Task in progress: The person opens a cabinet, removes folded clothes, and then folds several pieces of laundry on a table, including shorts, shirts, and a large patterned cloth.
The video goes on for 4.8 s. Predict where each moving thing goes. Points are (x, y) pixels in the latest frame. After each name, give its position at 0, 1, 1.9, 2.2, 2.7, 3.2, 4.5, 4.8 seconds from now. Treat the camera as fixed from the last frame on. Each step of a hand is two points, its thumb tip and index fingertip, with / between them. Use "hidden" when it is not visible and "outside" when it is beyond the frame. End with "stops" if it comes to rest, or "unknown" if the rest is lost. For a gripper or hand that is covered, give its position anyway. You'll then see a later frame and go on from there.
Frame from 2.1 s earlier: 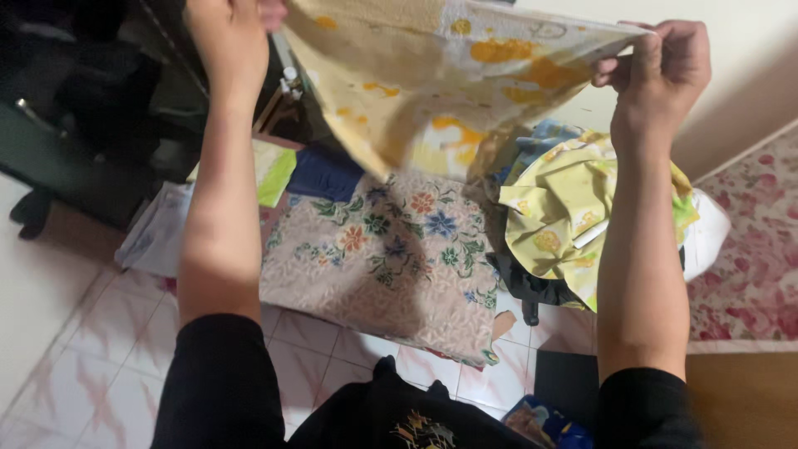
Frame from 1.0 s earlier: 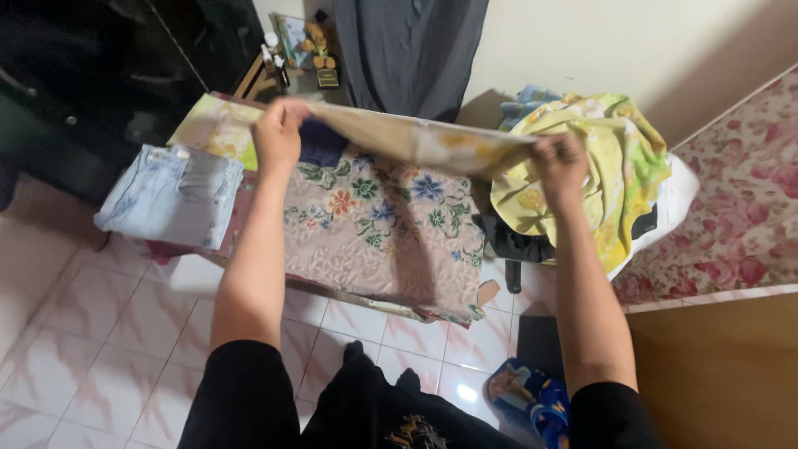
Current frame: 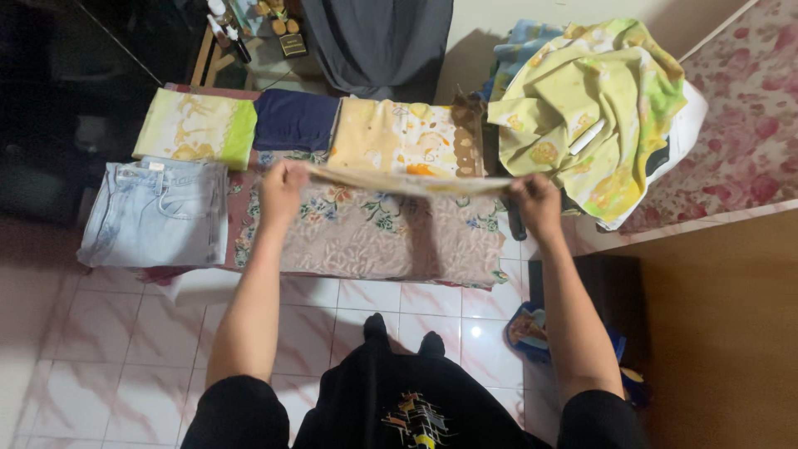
peach dinosaur-print pillowcase: (405, 168) (380, 178) (383, 160) (382, 162) (385, 167) (386, 150) (342, 191) (347, 199)
left hand: (299, 164)/(303, 167) (411, 274)/(401, 258) (427, 206)/(423, 196) (421, 202)/(422, 196) (422, 207)/(427, 200) (384, 227)/(391, 215) (127, 150)/(125, 145) (166, 152)/(158, 146)
right hand: (514, 184)/(515, 188) (439, 265)/(437, 261) (435, 205)/(438, 202) (433, 203)/(429, 197) (434, 201)/(427, 196) (445, 148)/(434, 143) (547, 160)/(546, 156) (553, 186)/(550, 179)

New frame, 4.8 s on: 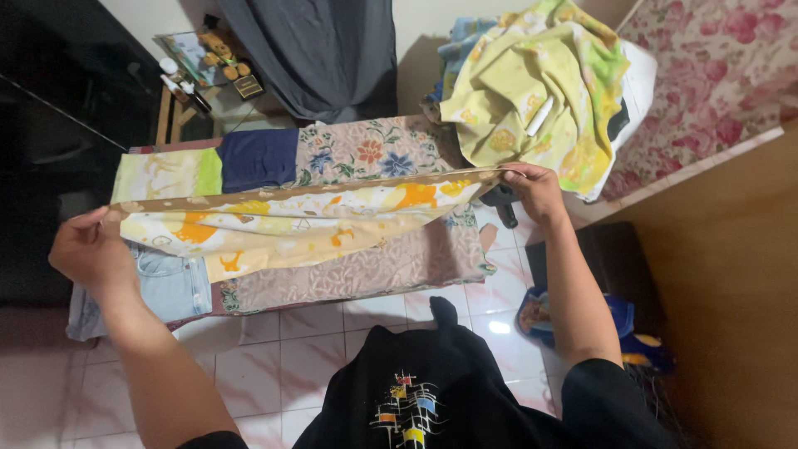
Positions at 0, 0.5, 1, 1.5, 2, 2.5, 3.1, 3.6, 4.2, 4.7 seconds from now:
peach dinosaur-print pillowcase: (305, 227) (370, 221) (349, 238) (348, 236) (347, 235) (346, 233) (388, 220) (378, 196) (368, 189) (369, 208)
left hand: (119, 218)/(109, 214) (339, 221)/(331, 207) (421, 200)/(415, 190) (410, 196)/(408, 194) (413, 199)/(414, 194) (412, 195)/(415, 190) (399, 179)/(398, 173) (187, 198)/(182, 188) (152, 189)/(146, 184) (153, 214)/(149, 211)
right hand: (508, 174)/(504, 168) (452, 203)/(444, 192) (438, 206)/(427, 197) (431, 199)/(428, 191) (427, 194)/(424, 181) (424, 193)/(417, 186) (442, 174)/(441, 174) (588, 92)/(591, 92) (616, 101)/(622, 101) (626, 130)/(635, 131)

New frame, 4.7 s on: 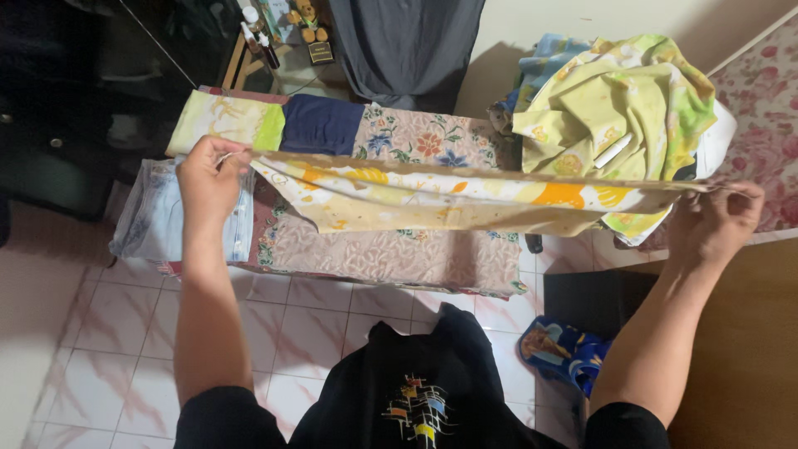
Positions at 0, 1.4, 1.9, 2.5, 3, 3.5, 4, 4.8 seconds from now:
peach dinosaur-print pillowcase: (449, 200) (395, 194) (371, 171) (384, 162) (381, 146) (384, 192) (384, 195) (379, 204)
left hand: (243, 154)/(241, 151) (223, 194)/(220, 191) (140, 123)/(133, 123) (167, 63)/(157, 62) (178, 153)/(176, 155) (257, 243)/(261, 240) (303, 233)/(301, 228) (424, 205)/(406, 184)
right hand: (724, 184)/(734, 188) (559, 201)/(561, 200) (589, 158)/(591, 162) (598, 108)/(601, 105) (600, 187)/(596, 198) (504, 263)/(500, 257) (497, 266)/(495, 258) (492, 136)/(495, 143)

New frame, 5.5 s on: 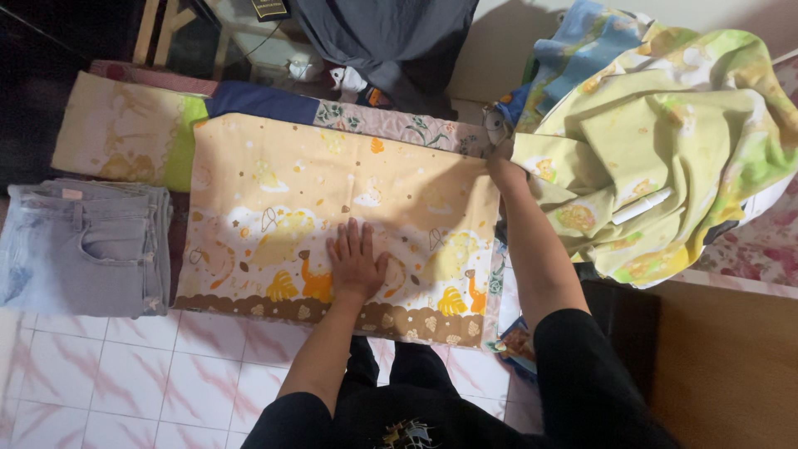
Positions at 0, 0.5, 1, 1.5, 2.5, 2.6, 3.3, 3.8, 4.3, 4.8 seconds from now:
peach dinosaur-print pillowcase: (339, 224) (341, 225) (340, 229) (340, 229) (340, 229) (340, 229) (363, 224) (364, 232) (365, 229) (354, 226)
left hand: (385, 255)/(365, 224) (385, 254)/(364, 224) (385, 253)/(364, 224) (381, 269)/(360, 236) (354, 297)/(333, 261) (351, 292)/(329, 259) (212, 149)/(191, 142) (217, 120)/(223, 124) (213, 125)/(212, 125) (206, 123)/(208, 120)
right hand: (489, 153)/(498, 151) (485, 167)/(486, 160) (463, 169)/(459, 152) (432, 195)/(441, 163) (342, 170)/(344, 136) (330, 187)/(329, 152) (290, 213)/(309, 179) (287, 214)/(307, 179) (272, 219)/(289, 185) (179, 298)/(178, 285)

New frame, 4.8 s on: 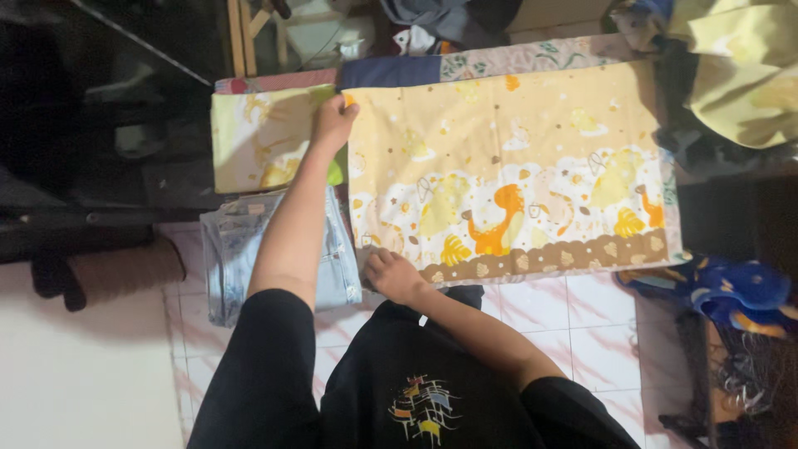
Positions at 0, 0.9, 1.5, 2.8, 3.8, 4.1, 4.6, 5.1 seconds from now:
peach dinosaur-print pillowcase: (505, 177) (497, 180) (512, 170) (567, 171) (616, 166) (633, 117) (573, 170) (551, 196)
left hand: (357, 107)/(354, 105) (356, 103)/(351, 104) (365, 86)/(373, 70) (655, 61)/(663, 50) outside outside (388, 56)/(381, 60) (421, 122)/(412, 121)
right hand: (377, 282)/(372, 270) (379, 298)/(371, 291) (423, 286)/(423, 276) (662, 261)/(662, 263) (734, 250)/(739, 255) (795, 226)/outside outside (736, 122)/(743, 119)

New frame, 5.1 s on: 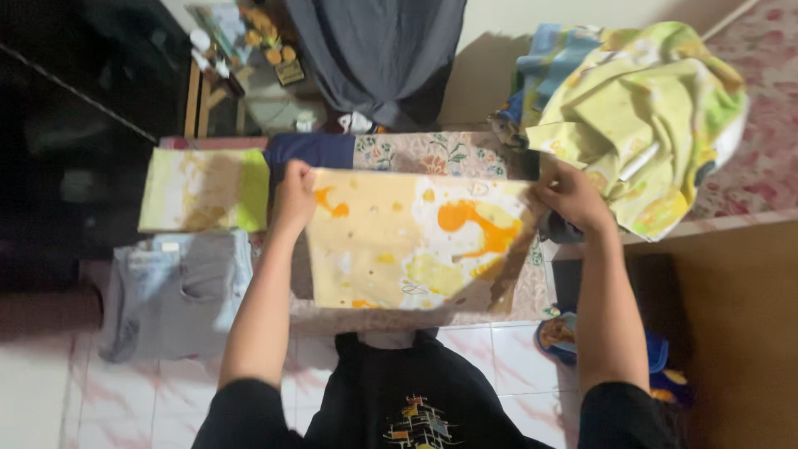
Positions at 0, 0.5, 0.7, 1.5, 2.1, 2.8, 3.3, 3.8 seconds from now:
peach dinosaur-print pillowcase: (418, 239) (418, 216) (421, 218) (421, 218) (421, 218) (421, 218) (416, 218) (430, 189)
left hand: (312, 173)/(307, 173) (340, 154)/(332, 149) (374, 187)/(365, 176) (371, 255)/(352, 233) (374, 201)/(357, 179) (367, 207)/(348, 184) (343, 268)/(331, 271) (339, 204)/(337, 203)
right hand: (537, 189)/(541, 187) (497, 161)/(499, 159) (473, 192)/(471, 184) (464, 251)/(482, 224) (438, 210)/(452, 184) (459, 196)/(472, 172) (490, 276)/(511, 266) (523, 213)/(528, 215)

